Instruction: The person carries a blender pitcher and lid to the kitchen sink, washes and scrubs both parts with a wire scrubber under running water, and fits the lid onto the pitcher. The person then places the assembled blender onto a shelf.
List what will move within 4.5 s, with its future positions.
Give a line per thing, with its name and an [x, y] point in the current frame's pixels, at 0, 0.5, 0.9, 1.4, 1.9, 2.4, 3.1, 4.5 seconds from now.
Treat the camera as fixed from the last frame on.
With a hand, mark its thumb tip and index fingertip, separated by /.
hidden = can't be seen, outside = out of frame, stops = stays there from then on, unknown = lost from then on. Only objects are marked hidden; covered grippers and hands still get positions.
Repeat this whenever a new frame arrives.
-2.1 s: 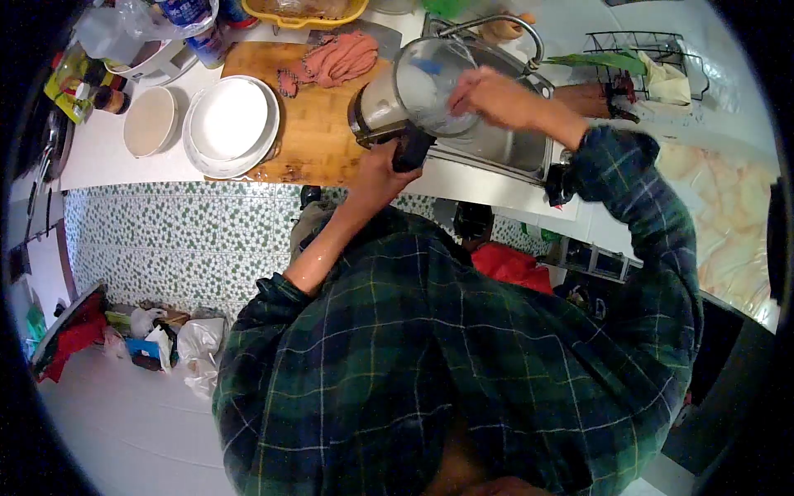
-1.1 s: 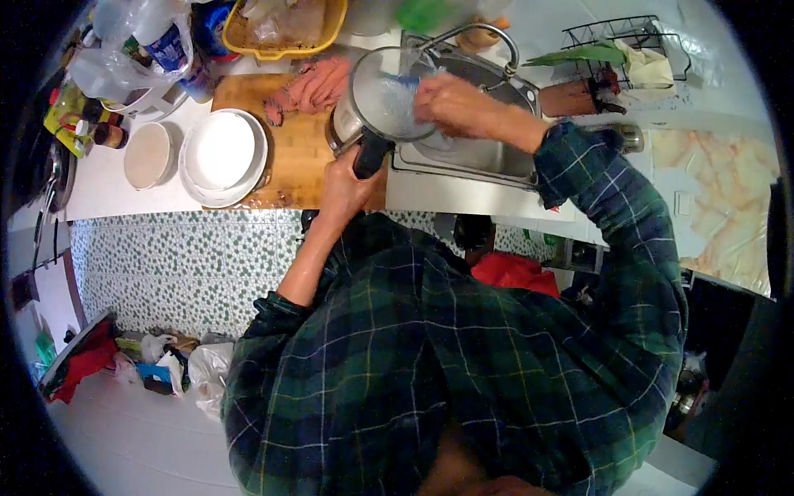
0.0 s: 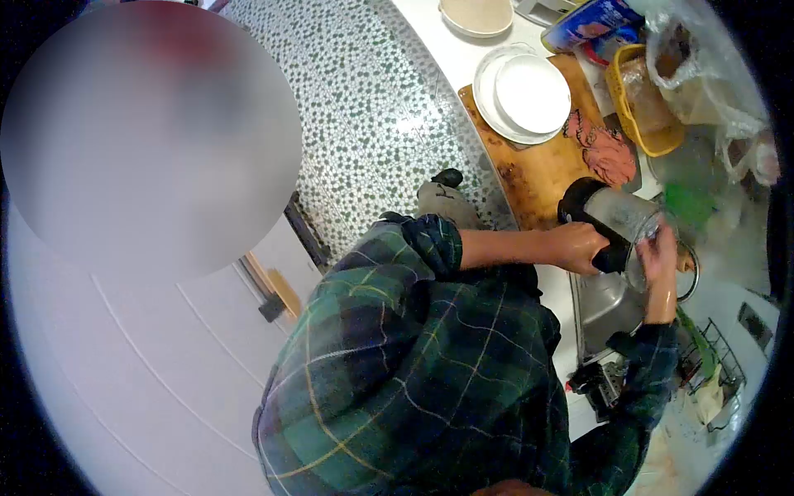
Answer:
clear blender pitcher with black handle: [614, 223] [622, 224] [626, 225] [634, 234] [637, 240] [637, 245] [614, 217] [633, 231]
silver wire scrubber: [648, 236] [638, 272] [638, 234] [650, 227] [660, 254] [647, 221] [658, 229] [617, 225]
right hand: [644, 233]/[645, 216] [643, 249]/[635, 243] [636, 224]/[628, 212] [648, 253]/[646, 251] [656, 268]/[668, 266] [657, 218]/[664, 199] [667, 236]/[672, 209] [613, 239]/[618, 215]

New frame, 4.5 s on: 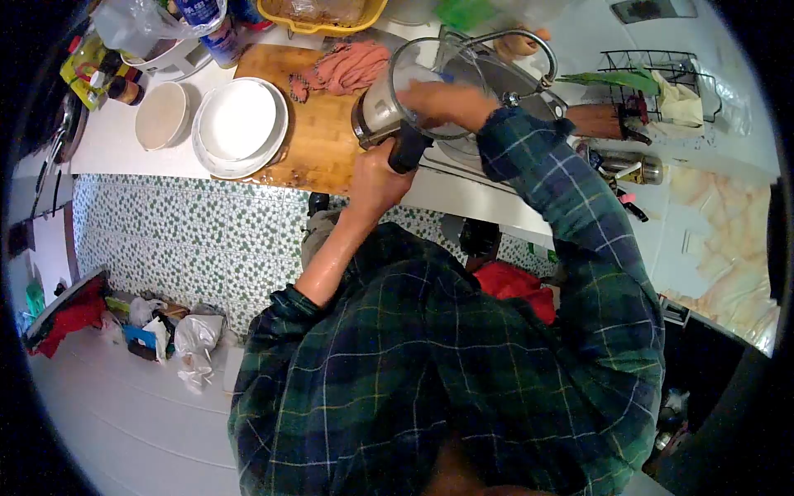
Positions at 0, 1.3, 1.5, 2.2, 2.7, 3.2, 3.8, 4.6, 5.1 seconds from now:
clear blender pitcher with black handle: [407, 99] [425, 101] [435, 103] [546, 152] [559, 175] [563, 166] [526, 167] [500, 150] [467, 156]
silver wire scrubber: [409, 104] [453, 123] [476, 102] [565, 165] [547, 170] [530, 175] [516, 174] [578, 142] [485, 182]
left hand: [414, 159]/[402, 150] [414, 159]/[408, 147] [422, 157]/[408, 146] [545, 159]/[527, 143] [566, 167]/[558, 160] [566, 163]/[563, 156] [522, 180]/[523, 167] [484, 186]/[477, 169] [436, 205]/[441, 186]
right hand: [419, 117]/[401, 97] [465, 129]/[455, 127] [485, 115]/[470, 96] [579, 168]/[573, 158] [528, 183]/[537, 176] [528, 185]/[535, 176] [517, 177]/[524, 168] [583, 140]/[579, 114] [500, 180]/[483, 169]

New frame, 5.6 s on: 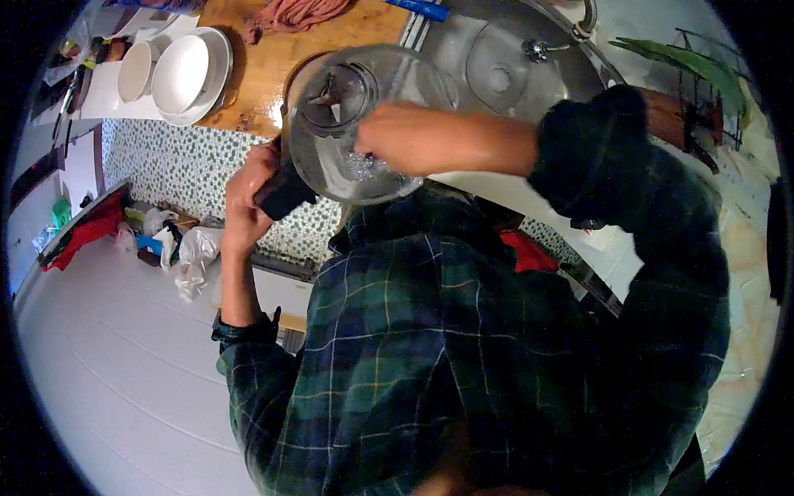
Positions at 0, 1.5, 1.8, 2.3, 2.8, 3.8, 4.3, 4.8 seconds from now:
clear blender pitcher with black handle: [354, 122] [331, 92] [335, 86] [341, 84] [340, 85] [310, 84] stops
silver wire scrubber: [365, 161] [285, 95] [278, 91] [295, 72] [309, 59] [442, 62] [597, 99] [629, 47]
left hand: [290, 183]/[280, 164] [296, 175]/[280, 160] [297, 173]/[280, 162] [293, 167]/[273, 159] [288, 161]/[270, 152] [260, 165]/[232, 127] [649, 67]/[643, 57] unknown
right hand: [378, 151]/[373, 150] [298, 90]/[293, 84] [298, 104]/[290, 91] [384, 97]/[369, 93] [345, 61]/[341, 57] [478, 55]/[447, 38] [615, 115]/[599, 94] [640, 51]/[626, 35]

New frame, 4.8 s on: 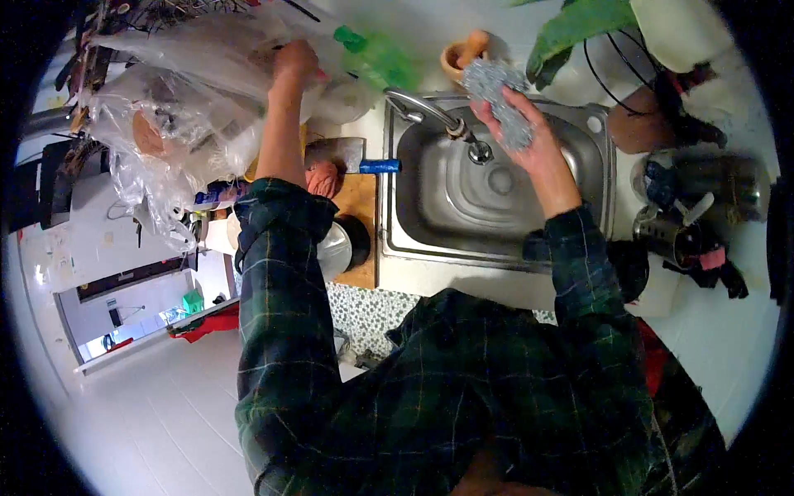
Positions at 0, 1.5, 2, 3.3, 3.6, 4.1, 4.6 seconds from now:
silver wire scrubber: [499, 99] [412, 97] [268, 274] [298, 252] [298, 258] [302, 273] [317, 235]
left hand: [315, 47]/[308, 40] [325, 214]/[319, 188] [284, 308]/[267, 288] [295, 297]/[292, 284] [295, 295]/[291, 282] [293, 296]/[289, 280] [288, 295]/[284, 279]
right hand: [507, 92]/[491, 87] [417, 102]/[399, 94] [266, 279]/[260, 254] [291, 245]/[293, 243] [287, 246]/[291, 244] [298, 272]/[301, 268] [326, 245]/[329, 243]

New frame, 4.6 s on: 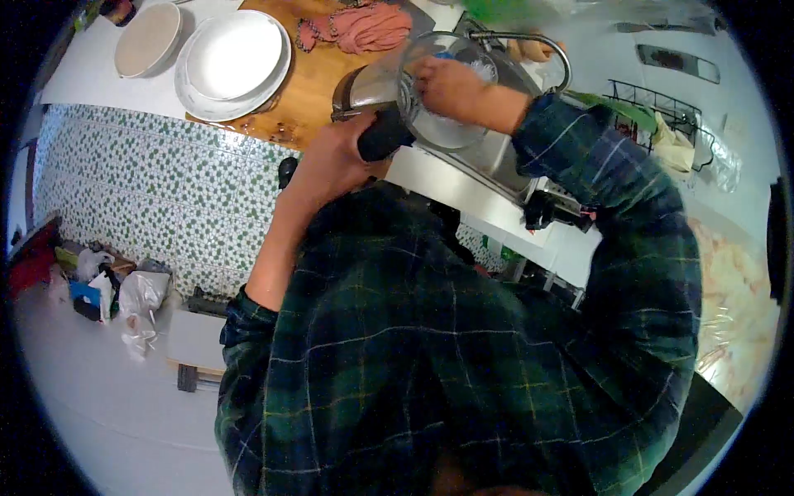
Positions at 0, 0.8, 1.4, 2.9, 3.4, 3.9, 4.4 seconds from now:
clear blender pitcher with black handle: [416, 97] [424, 98] [423, 95] [421, 96] [418, 88] [473, 102] [537, 179]
silver wire scrubber: [414, 84] [392, 88] [411, 85] [414, 99] [504, 80] [520, 152] hidden
left hand: [386, 155]/[381, 125] [388, 152]/[384, 130] [387, 149]/[379, 131] [383, 149]/[379, 124] [391, 140]/[379, 121] [459, 160]/[442, 142] [527, 208]/[513, 202]
right hand: [449, 106]/[442, 104] [420, 94]/[417, 92] [425, 92]/[416, 81] [415, 88]/[402, 78] [540, 103]/[519, 79] [527, 160]/[530, 144] [459, 62]/[463, 45]

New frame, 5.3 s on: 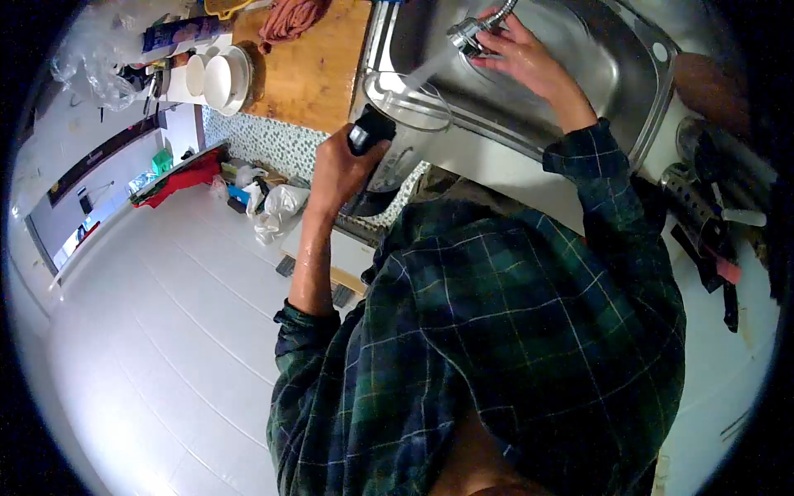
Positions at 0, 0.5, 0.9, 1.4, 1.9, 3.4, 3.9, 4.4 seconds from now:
clear blender pitcher with black handle: [395, 136] [400, 139] [403, 141] [404, 138] [425, 149] [446, 155] [455, 156] [458, 157]
chrome faucet with swivel spray head: [466, 35] [470, 49] [461, 48] [474, 48] [500, 55] [508, 68] [506, 76] [518, 79]
left hand: [384, 146]/[365, 138] [390, 149]/[371, 140] [393, 144]/[372, 133] [395, 137]/[376, 124] [421, 126]/[402, 117] [455, 104]/[422, 115] [465, 108]/[433, 113] [468, 103]/[439, 111]
right hand: [483, 33]/[484, 15] [485, 49]/[475, 21] [484, 40]/[474, 18] [485, 37]/[479, 17] [510, 42]/[498, 19] [535, 60]/[512, 34] [535, 69]/[516, 39] [550, 75]/[528, 44]

